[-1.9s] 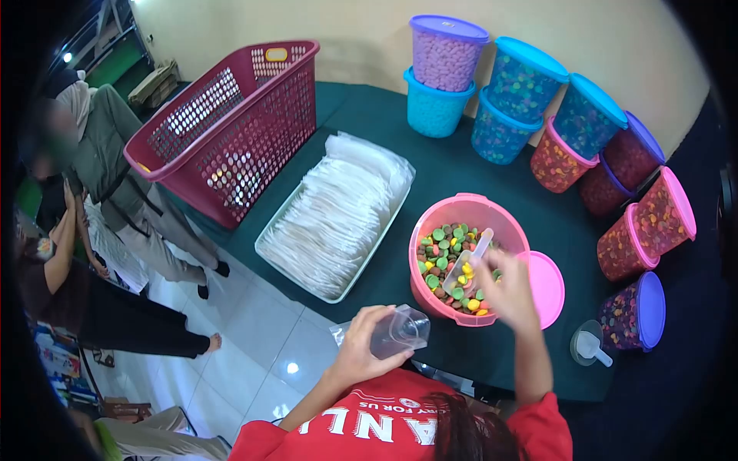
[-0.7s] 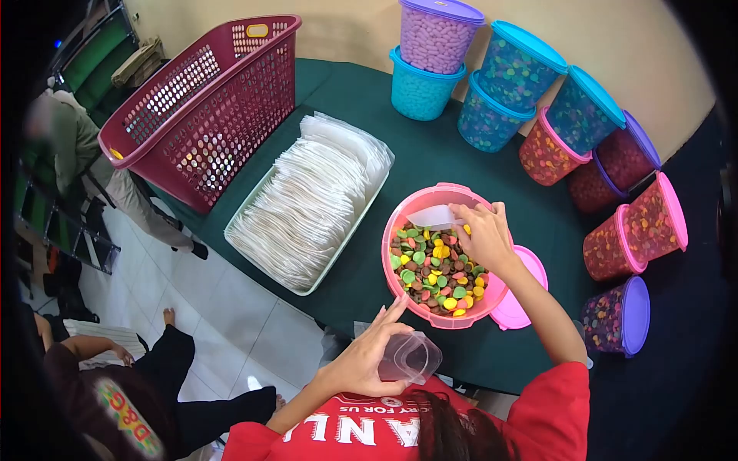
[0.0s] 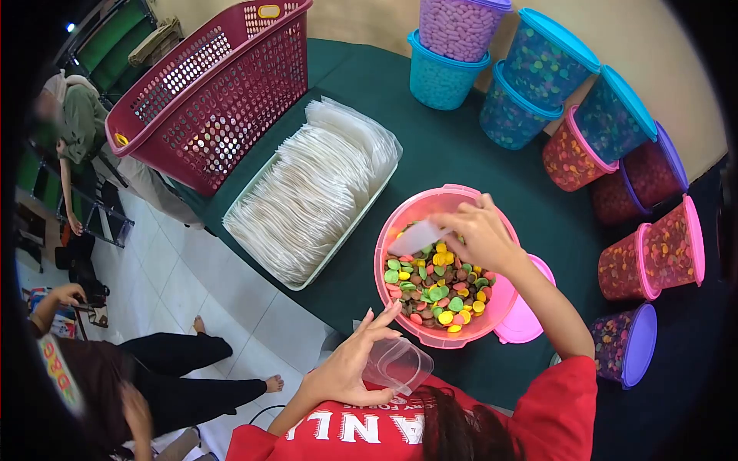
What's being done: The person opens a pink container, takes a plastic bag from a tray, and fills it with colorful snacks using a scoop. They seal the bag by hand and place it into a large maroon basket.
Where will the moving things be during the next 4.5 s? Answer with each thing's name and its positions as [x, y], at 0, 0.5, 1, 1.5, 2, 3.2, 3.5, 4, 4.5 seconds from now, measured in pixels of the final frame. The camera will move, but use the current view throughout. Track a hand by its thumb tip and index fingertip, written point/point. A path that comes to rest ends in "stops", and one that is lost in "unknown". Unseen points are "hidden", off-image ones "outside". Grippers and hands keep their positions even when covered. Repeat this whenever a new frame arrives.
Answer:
clear plastic zip bag: [390, 367] [394, 364] [364, 333] [391, 297] [388, 297] [326, 312] [331, 307] [313, 287] [339, 280]
translucent plastic scoop: [421, 236] [433, 276] [442, 268] [451, 278] [425, 275] [462, 226] [442, 243] [426, 280] [441, 273]
right hand: [448, 234]/[437, 218] [458, 278]/[447, 266] [464, 256]/[468, 263] [497, 263]/[502, 276] [464, 287]/[473, 282] [476, 239]/[482, 225] [456, 255]/[459, 239] [440, 289]/[446, 276] [461, 271]/[456, 266]

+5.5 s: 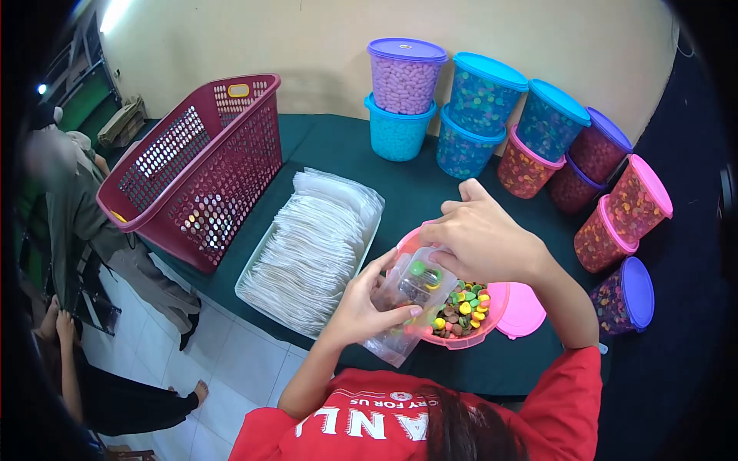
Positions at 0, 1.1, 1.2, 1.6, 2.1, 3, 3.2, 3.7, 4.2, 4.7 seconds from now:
clear plastic zip bag: [406, 305] [396, 309] [392, 305] [364, 296] [350, 308] [412, 314] [415, 311] [405, 334] [406, 354] [420, 360]
translucent plastic scoop: [423, 274] [441, 265] [458, 251] [501, 256] [445, 272] [444, 263] stops
left hand: [417, 305]/[403, 259] [408, 320]/[426, 292] [402, 317]/[417, 287] [370, 311]/[381, 269] [357, 313]/[357, 275] [395, 286]/[403, 281] [401, 285]/[409, 279] [401, 307]/[405, 302] [410, 344]/[417, 332] [418, 349]/[424, 337]
right hand: [439, 259]/[436, 248] [447, 250]/[449, 243] [467, 232]/[467, 222] [517, 243]/[515, 232] [442, 286]/[445, 253] [443, 291]/[429, 286] [444, 291]/[430, 286] [422, 315]/[425, 310] [413, 334]/[419, 321] [425, 342]/[426, 332]

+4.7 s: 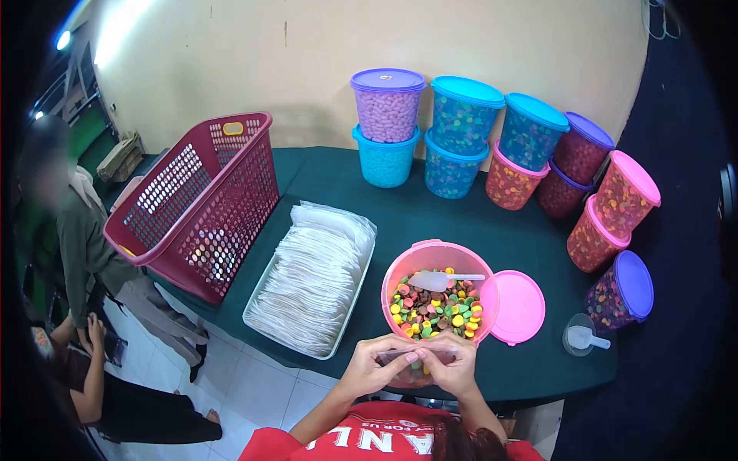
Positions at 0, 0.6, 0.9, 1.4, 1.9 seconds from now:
clear plastic zip bag: [415, 368] [404, 369] [400, 395] [402, 387] [352, 386]
left hand: [413, 358]/[417, 347] [392, 361]/[397, 355] [372, 397]/[378, 391] [381, 382]/[377, 380] [330, 376]/[326, 374]
right hand: [419, 351]/[418, 342] [414, 362]/[415, 357] [421, 405]/[428, 397] [428, 378]/[438, 376] [373, 368]/[380, 366]

